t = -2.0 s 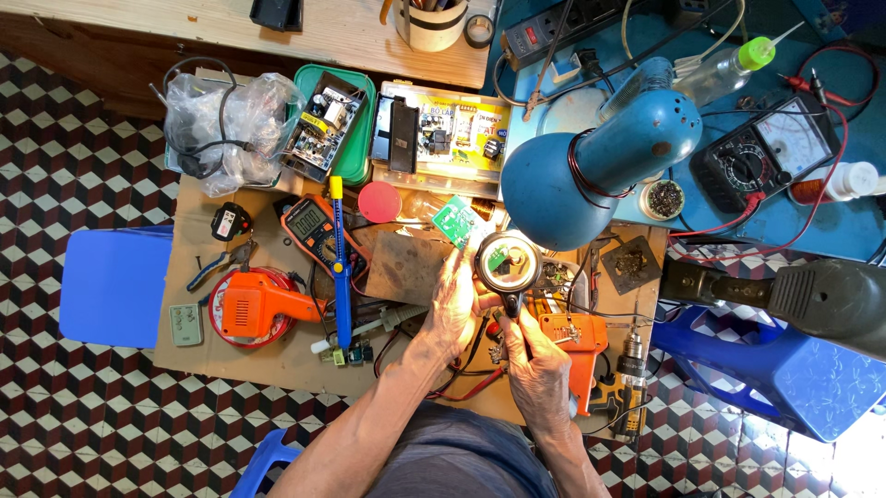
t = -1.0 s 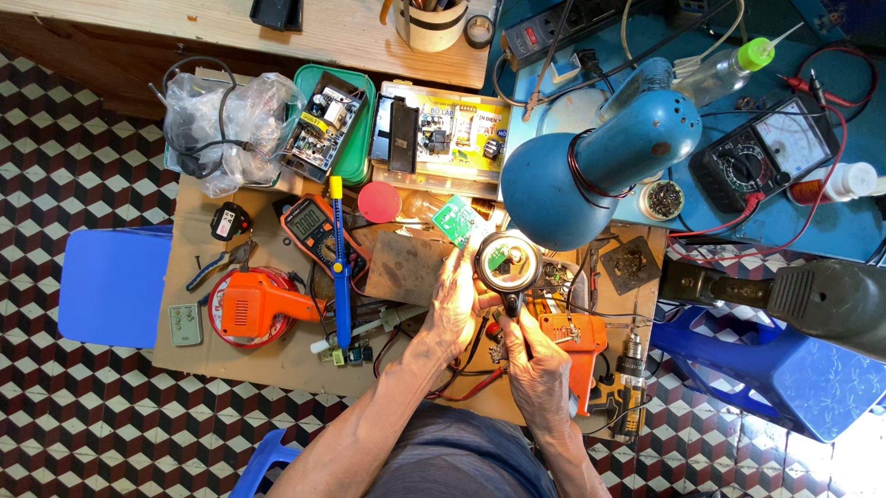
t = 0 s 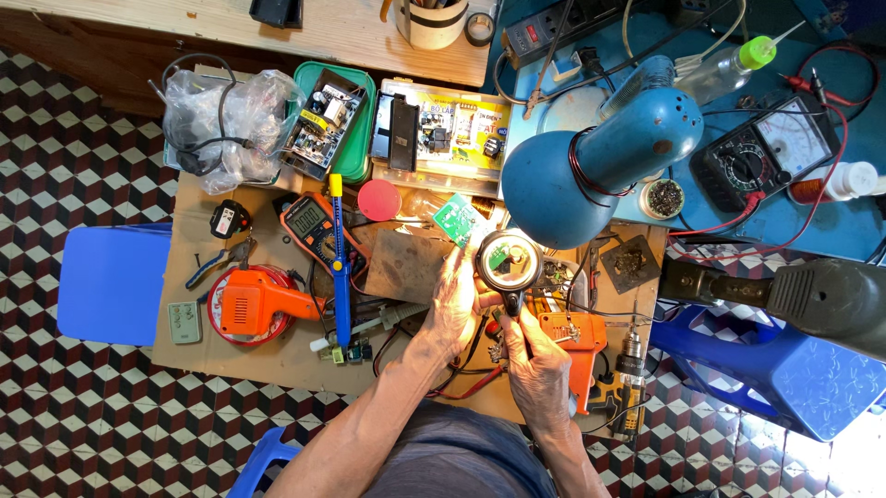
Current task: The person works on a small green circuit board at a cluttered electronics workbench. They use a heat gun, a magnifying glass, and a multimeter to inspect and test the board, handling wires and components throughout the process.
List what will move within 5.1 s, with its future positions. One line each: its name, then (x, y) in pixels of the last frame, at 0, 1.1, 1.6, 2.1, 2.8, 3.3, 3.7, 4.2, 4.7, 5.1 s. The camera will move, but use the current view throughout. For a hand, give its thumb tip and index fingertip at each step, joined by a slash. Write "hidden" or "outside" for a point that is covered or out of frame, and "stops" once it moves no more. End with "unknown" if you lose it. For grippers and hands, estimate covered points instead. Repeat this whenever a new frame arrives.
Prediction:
green circuit board: (464, 223) (464, 223) (413, 274) (431, 312) (343, 319) (371, 310) (342, 308) (230, 377) (209, 362) (193, 344)
magnifying glass with clip stand: (508, 261) (507, 263) (640, 340) hidden outside outside outside outside stops
blue desoldering iron with yellow cap: (341, 268) (341, 268) (341, 268) (341, 268) (341, 268) (341, 268) (341, 268) (341, 268) (316, 274) (267, 292)
left hand: (470, 242)/(490, 237) (468, 243)/(487, 238) (412, 284)/(435, 281) (425, 323)/(451, 323) (332, 325)/(365, 312) (370, 317)/(385, 303) (332, 318)/(358, 308) (227, 381)/(258, 369) (201, 368)/(235, 352) (185, 351)/(219, 344)
right hand: (505, 325)/(508, 301) (504, 324)/(506, 301) (597, 395)/(587, 389) outside outside outside (344, 18)/outside (308, 260)/(316, 249) (325, 280)/(334, 273) (316, 270)/(318, 260)

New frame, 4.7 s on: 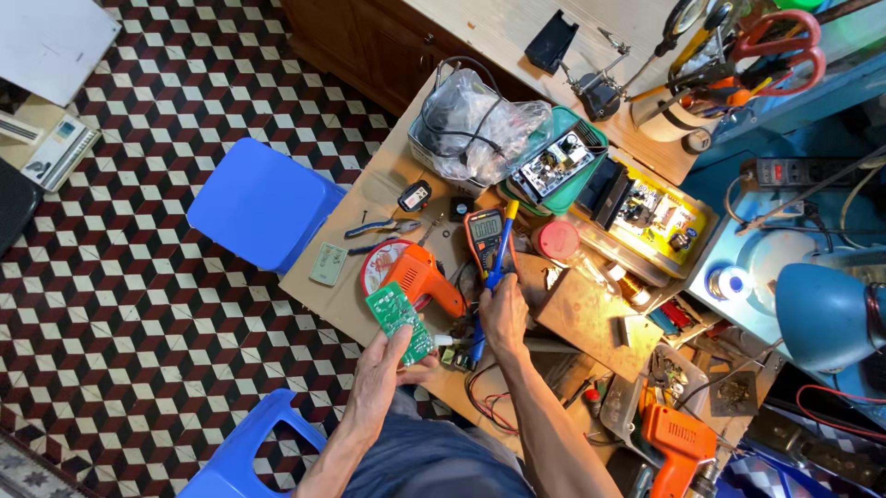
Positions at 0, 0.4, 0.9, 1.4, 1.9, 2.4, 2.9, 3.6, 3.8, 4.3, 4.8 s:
green circuit board: (400, 324) (391, 298) (407, 310) (421, 316) (393, 294) (418, 279) (441, 296) (471, 307) (523, 298) (589, 304) (583, 299)
blue desoldering iron with yellow cap: (493, 281) (461, 279) stops
red test probe with lead: (555, 445) (555, 445) (555, 445) (555, 445) (555, 445) (555, 445) (555, 445) (555, 445) (530, 442) (555, 394) (556, 437)
black test probe with lead: hidden hidden hidden hidden hidden (565, 389) (565, 389) (565, 389) (565, 389) (564, 385) (571, 428)
left hand: (401, 329)/(420, 325) (392, 303)/(409, 309) (408, 314)/(427, 312) (421, 320)/(437, 318) (391, 301)/(417, 294) (415, 283)/(434, 291) (444, 303)/(450, 304) (467, 309)/(477, 319) (515, 304)/(524, 312) (586, 308)/(578, 326) (593, 316)/(580, 313)
right hand: (487, 288)/(501, 286) (497, 277)/(503, 269) (506, 261)/(503, 255) (510, 263)/(501, 254) (506, 328)/(507, 316) (522, 338)/(538, 312) (509, 366)/(514, 361) (532, 450)/(536, 459) (529, 433)/(531, 444) (540, 393)/(547, 394) (537, 431)/(536, 437)

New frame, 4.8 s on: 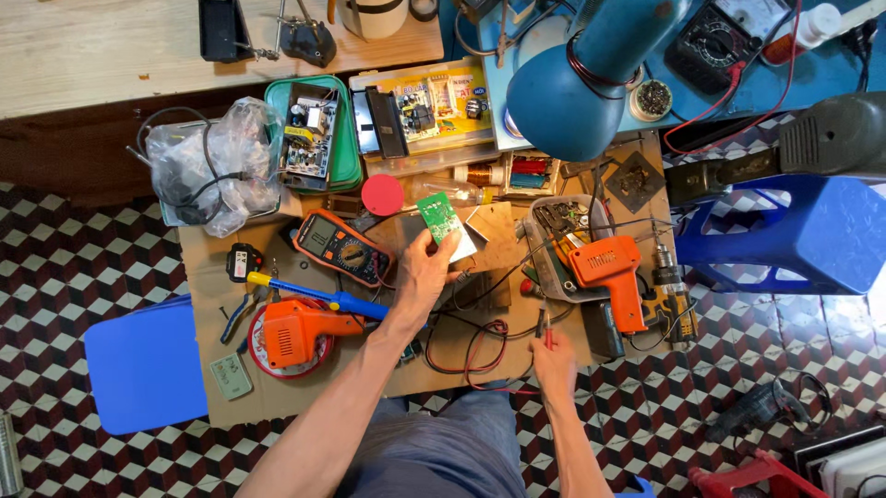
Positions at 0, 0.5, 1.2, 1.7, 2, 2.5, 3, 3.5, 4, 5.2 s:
green circuit board: (446, 227) (456, 229) (452, 245) (452, 245) (447, 249) (448, 242) stops
red test probe with lead: (548, 335) (591, 342) (600, 339) (638, 322) (568, 292) (542, 268) (554, 256) (555, 249) (553, 245) (551, 241)
black test probe with lead: (540, 325) (543, 302) (444, 330) (436, 278) (436, 257) (436, 249) (439, 240) (442, 236) (444, 233) (447, 230)
left hand: (459, 235)/(458, 238) (466, 241)/(441, 235) (437, 298)/(423, 281) (449, 267)/(447, 260) (448, 258)/(448, 254) (446, 251)/(447, 248) (448, 245)/(451, 246) (452, 243)/(453, 243) stops
right hand: (534, 340)/(541, 344) (546, 322)/(546, 310) (552, 302)/(535, 280) (584, 276)/(591, 246) (528, 281)/(524, 268) (500, 268)/(501, 261) stops

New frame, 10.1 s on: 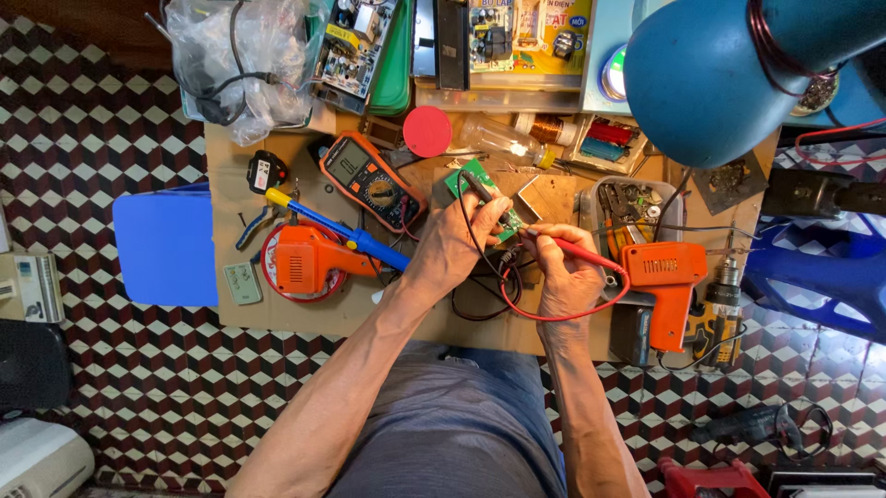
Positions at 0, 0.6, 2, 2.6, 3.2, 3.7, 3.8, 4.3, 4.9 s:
red test probe with lead: (576, 250) (580, 246) (578, 244) (579, 245) (580, 246) (589, 251) (594, 258) (604, 395) (572, 374)
black test probe with lead: (480, 190) (488, 190) (485, 185) (482, 185) (486, 188) (471, 188) (455, 191) (419, 331) (481, 355)
left hand: (502, 207)/(505, 201) (506, 204)/(500, 199) (503, 212)/(510, 192) (504, 199)/(504, 201) (508, 202)/(506, 203) (489, 198)/(497, 196) (477, 196)/(491, 197) (426, 341)/(426, 330) (471, 321)/(456, 300)
right hand: (544, 236)/(548, 230) (550, 233)/(554, 229) (547, 232)/(550, 225) (548, 232)/(551, 227) (547, 234)/(550, 227) (560, 238)/(564, 231) (568, 242)/(572, 236) (578, 348)/(565, 339) (544, 368)/(553, 368)

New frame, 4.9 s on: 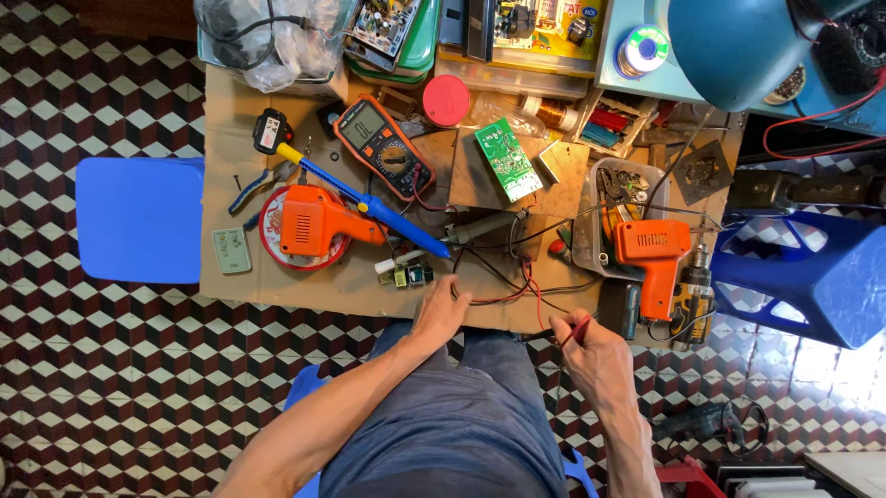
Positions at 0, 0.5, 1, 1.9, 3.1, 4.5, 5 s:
orange digital multimeter: (383, 148) (383, 148) (380, 146) (395, 145) (395, 145) (395, 145) (402, 141)
red test probe with lead: (579, 329) (571, 317) (574, 296) (566, 290) (569, 298) (559, 269) (557, 259)
black test probe with lead: (494, 312) (544, 332) (547, 321) (543, 314) (544, 321) (522, 289) (518, 281)
left hand: (472, 293)/(456, 274) (476, 280)/(470, 278) (481, 285)/(475, 285) (494, 291)/(493, 300) (439, 271)/(447, 264) (405, 176)/(406, 179) (417, 150)/(423, 162)
right hand: (554, 323)/(560, 326) (554, 317)/(565, 327) (557, 299)/(569, 301) (551, 295)/(560, 296) (551, 303)/(564, 307) (540, 272)/(547, 273) (535, 262)/(541, 268)

